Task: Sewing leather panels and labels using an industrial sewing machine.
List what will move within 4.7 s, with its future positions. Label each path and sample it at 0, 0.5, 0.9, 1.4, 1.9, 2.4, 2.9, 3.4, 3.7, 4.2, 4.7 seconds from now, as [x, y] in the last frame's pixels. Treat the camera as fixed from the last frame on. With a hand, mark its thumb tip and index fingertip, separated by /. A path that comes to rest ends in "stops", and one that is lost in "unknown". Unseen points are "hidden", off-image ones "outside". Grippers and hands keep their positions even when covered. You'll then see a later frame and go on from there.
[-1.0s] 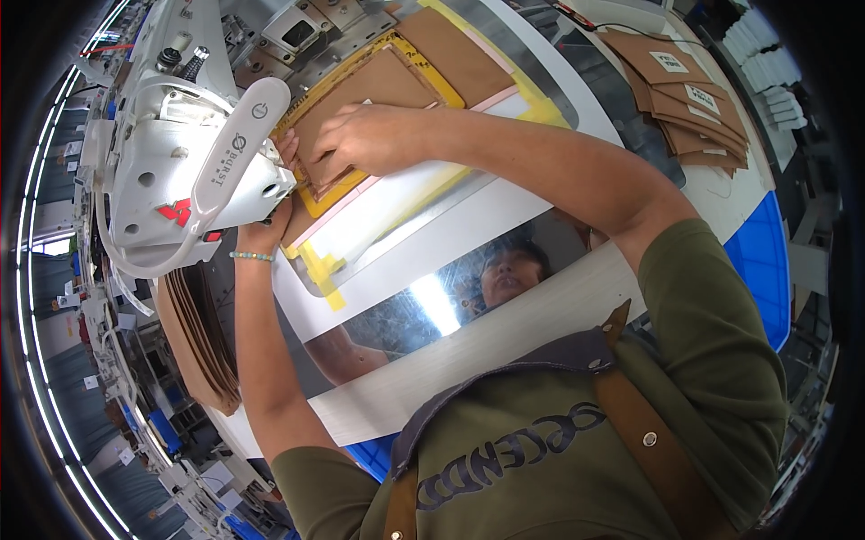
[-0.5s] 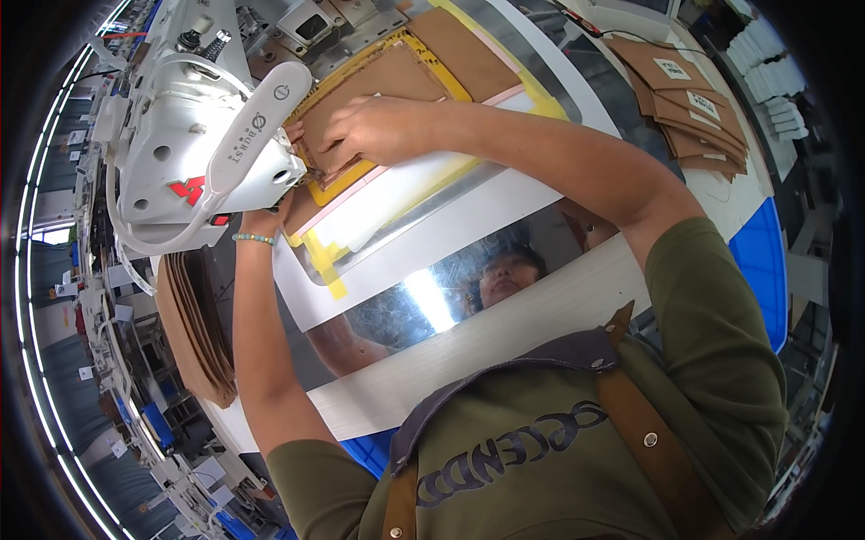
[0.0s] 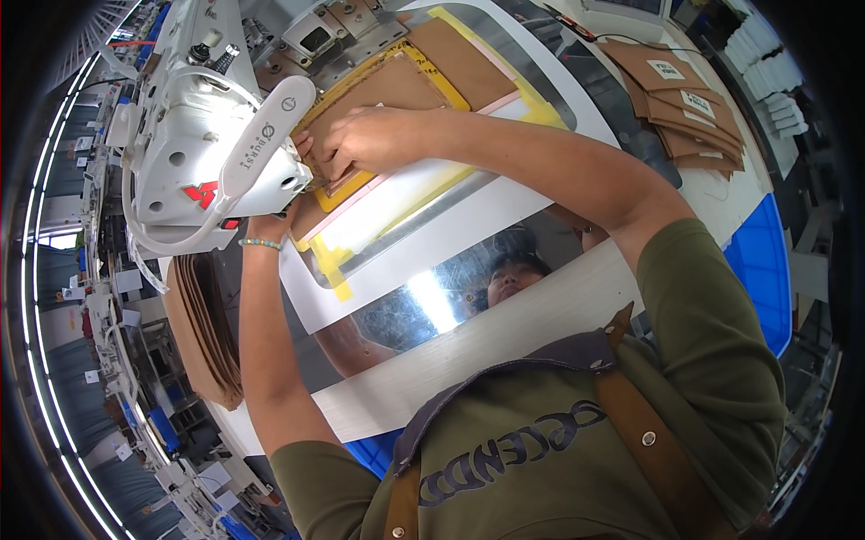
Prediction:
yellow-framed sewing template with brown leather panel: [374, 119] [371, 134] [381, 151] [398, 171] [397, 173] [401, 174] [397, 175] [403, 174] [407, 174] [404, 175] [401, 179]
left hand: [299, 171]/[303, 141] [282, 200]/[281, 180] [277, 214]/[277, 198] [301, 242]/[304, 223] [352, 226]/[343, 197] [358, 226]/[348, 195] [362, 228]/[340, 194] [361, 228]/[334, 195] [361, 227]/[337, 193] [358, 228]/[336, 194] [365, 221]/[338, 194]
right hand: [353, 168]/[336, 185] [340, 155]/[325, 162] [350, 174]/[333, 182] [367, 200]/[351, 202] [361, 179]/[338, 179] [361, 179]/[335, 182] [362, 179]/[335, 176] [472, 122]/[441, 110] [466, 131]/[438, 118] [462, 132]/[441, 122] [469, 126]/[437, 116]

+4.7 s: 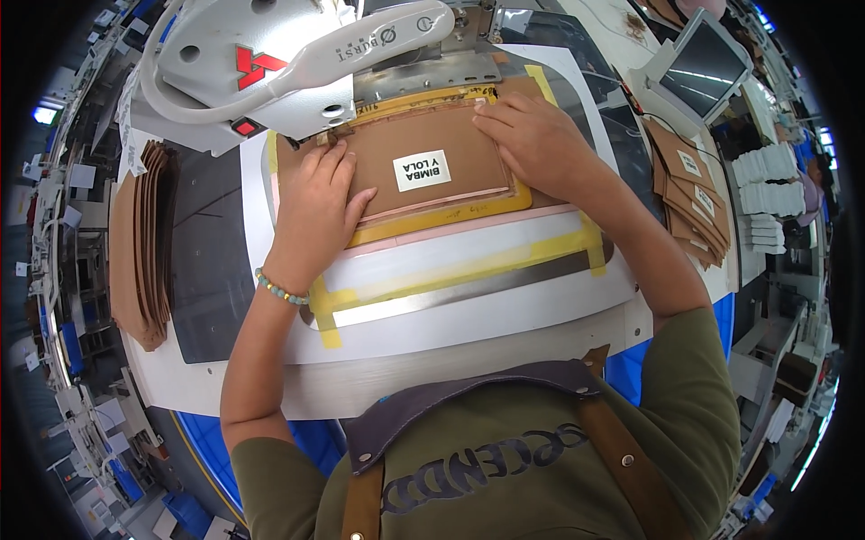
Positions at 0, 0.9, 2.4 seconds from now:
yellow-framed sewing template with brown leather panel: [420, 163] [410, 171] [357, 189]
left hand: [366, 191]/[351, 153] [424, 187]/[425, 155] [386, 236]/[398, 197]
right hand: [504, 142]/[480, 120] [472, 155]/[462, 143] [445, 211]/[417, 200]

